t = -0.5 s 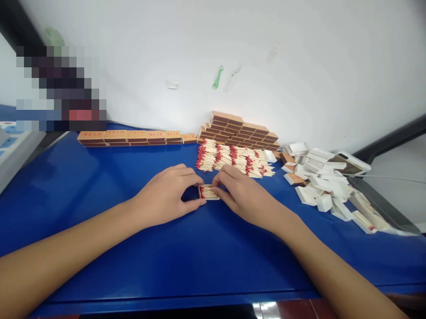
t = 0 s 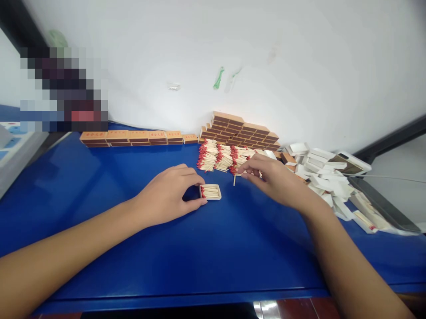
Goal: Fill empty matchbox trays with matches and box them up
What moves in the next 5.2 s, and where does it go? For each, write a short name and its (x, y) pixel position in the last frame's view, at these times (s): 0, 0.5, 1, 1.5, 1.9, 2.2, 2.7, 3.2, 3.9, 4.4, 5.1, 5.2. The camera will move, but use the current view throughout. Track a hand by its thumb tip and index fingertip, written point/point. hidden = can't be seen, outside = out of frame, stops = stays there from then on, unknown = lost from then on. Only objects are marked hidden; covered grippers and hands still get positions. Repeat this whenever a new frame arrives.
red-tipped match: (235, 179) (234, 181) (236, 178) (235, 179) (232, 179) (212, 189) (211, 190) hidden hidden hidden hidden hidden
red-tipped match: hidden hidden hidden hidden hidden hidden hidden hidden (206, 171) (214, 175) (209, 186) (208, 187)
right hand: (241, 174)/(237, 176) (230, 177)/(241, 184) (240, 178)/(243, 183) (235, 178)/(238, 181) (234, 177)/(236, 181) (216, 187)/(219, 190) (214, 188)/(216, 190) (216, 182)/(215, 184) (215, 167)/(213, 172) (220, 176)/(219, 179) (213, 183)/(212, 187) (214, 184)/(211, 188)

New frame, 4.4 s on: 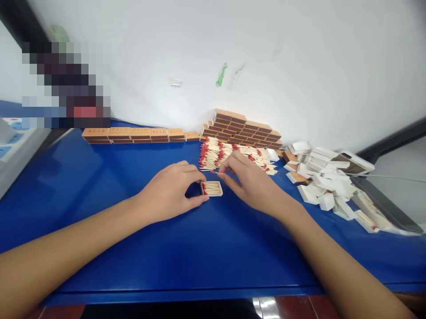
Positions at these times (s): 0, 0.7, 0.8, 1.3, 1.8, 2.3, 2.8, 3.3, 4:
red-tipped match: (216, 173) (210, 184) (210, 185) hidden hidden hidden hidden hidden hidden
red-tipped match: hidden hidden hidden (222, 169) (222, 169) (223, 169) (211, 187) (211, 187) hidden
right hand: (222, 174)/(221, 176) (215, 181)/(213, 184) (216, 181)/(213, 185) (229, 170)/(227, 171) (228, 170)/(230, 173) (231, 170)/(232, 174) (220, 187)/(218, 191) (217, 188)/(216, 191) (228, 169)/(227, 171)

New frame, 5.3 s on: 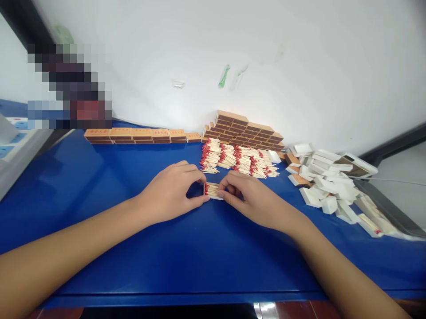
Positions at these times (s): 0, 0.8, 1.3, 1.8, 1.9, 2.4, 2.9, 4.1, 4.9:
orange and brown matchbox sleeve: (240, 119) (240, 119) (240, 119) (240, 119) (240, 119) (240, 119) (240, 119) (240, 116) (226, 166)
left hand: (209, 197)/(204, 189) (210, 197)/(205, 188) (210, 196)/(205, 189) (209, 196)/(205, 188) (209, 196)/(205, 188) (209, 197)/(205, 188) (209, 198)/(206, 187) (208, 195)/(204, 184) (211, 187)/(210, 154)
right hand: (221, 192)/(222, 196) (216, 191)/(219, 192) (220, 192)/(214, 196) (218, 186)/(215, 190) (217, 185)/(215, 189) (218, 183)/(215, 185) (217, 184)/(216, 184) (242, 117)/(247, 124) (228, 157)/(233, 175)

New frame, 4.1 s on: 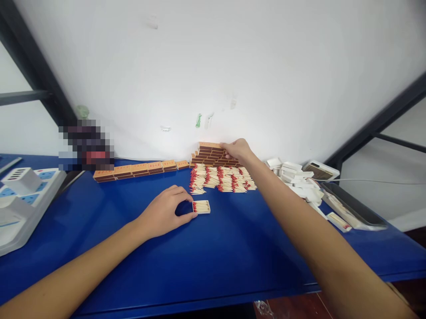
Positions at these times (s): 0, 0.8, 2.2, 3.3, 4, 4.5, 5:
white matchbox tray filled with matches: (202, 206) (202, 207) (207, 192) hidden hidden hidden hidden
orange and brown matchbox sleeve: (217, 146) (201, 191) (191, 195) (197, 189) (183, 159) stops
left hand: (197, 214)/(194, 205) (198, 207)/(194, 181) (189, 203)/(186, 192) (194, 199)/(192, 186) (183, 161)/(179, 156) (185, 166)/(181, 161) (185, 169)/(181, 159)
right hand: (220, 146)/(224, 151) (205, 183)/(214, 195) (208, 199)/(207, 187) (199, 202)/(193, 180) (210, 188)/(208, 184) (207, 192)/(205, 192) (208, 193)/(206, 195)

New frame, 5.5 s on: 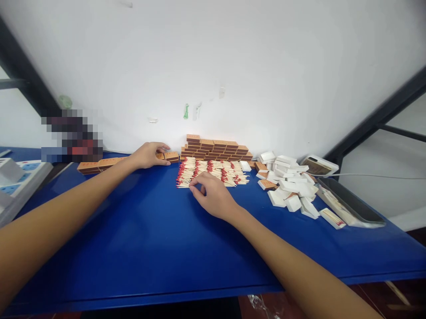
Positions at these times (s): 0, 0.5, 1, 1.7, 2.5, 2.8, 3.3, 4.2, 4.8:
white matchbox tray: (245, 166) (245, 166) (245, 166) (245, 166) (245, 160) (194, 177) (178, 204) (182, 202) (183, 204)
red-tipped match: hidden hidden hidden hidden hidden hidden (191, 181) (180, 197) (179, 206)
left hand: (173, 164)/(170, 150) (174, 162)/(171, 152) (172, 163)/(171, 152) (174, 180)/(179, 169) (166, 186)/(170, 184) (172, 198)/(173, 180) (177, 212)/(177, 202) stops
right hand: (193, 187)/(191, 190) (193, 188)/(191, 192) (193, 189)/(191, 193) (219, 165)/(215, 168) (247, 163)/(248, 167) (203, 181)/(203, 186) (200, 183)/(198, 184) (189, 197)/(191, 200) (204, 185)/(205, 188)

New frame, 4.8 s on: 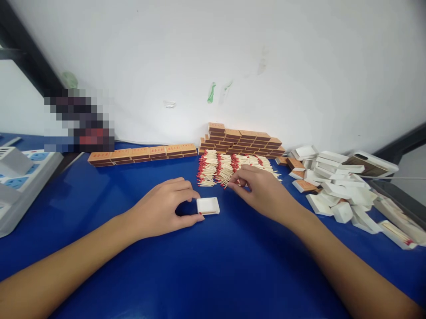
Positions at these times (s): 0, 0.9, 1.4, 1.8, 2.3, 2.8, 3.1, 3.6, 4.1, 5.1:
red-tipped match: (228, 185) (230, 184) (219, 193) (208, 205) (208, 207) stops
red-tipped match: hidden hidden hidden hidden hidden (229, 184) (226, 186) (226, 194) (224, 195) (210, 206)
right hand: (231, 184)/(232, 187) (235, 183)/(234, 186) (225, 193)/(226, 196) (218, 207)/(216, 208) (217, 205)/(215, 208) (235, 181)/(235, 186) (231, 186)/(233, 190) (233, 193)/(235, 198) (231, 193)/(233, 198) (218, 208)/(219, 211)

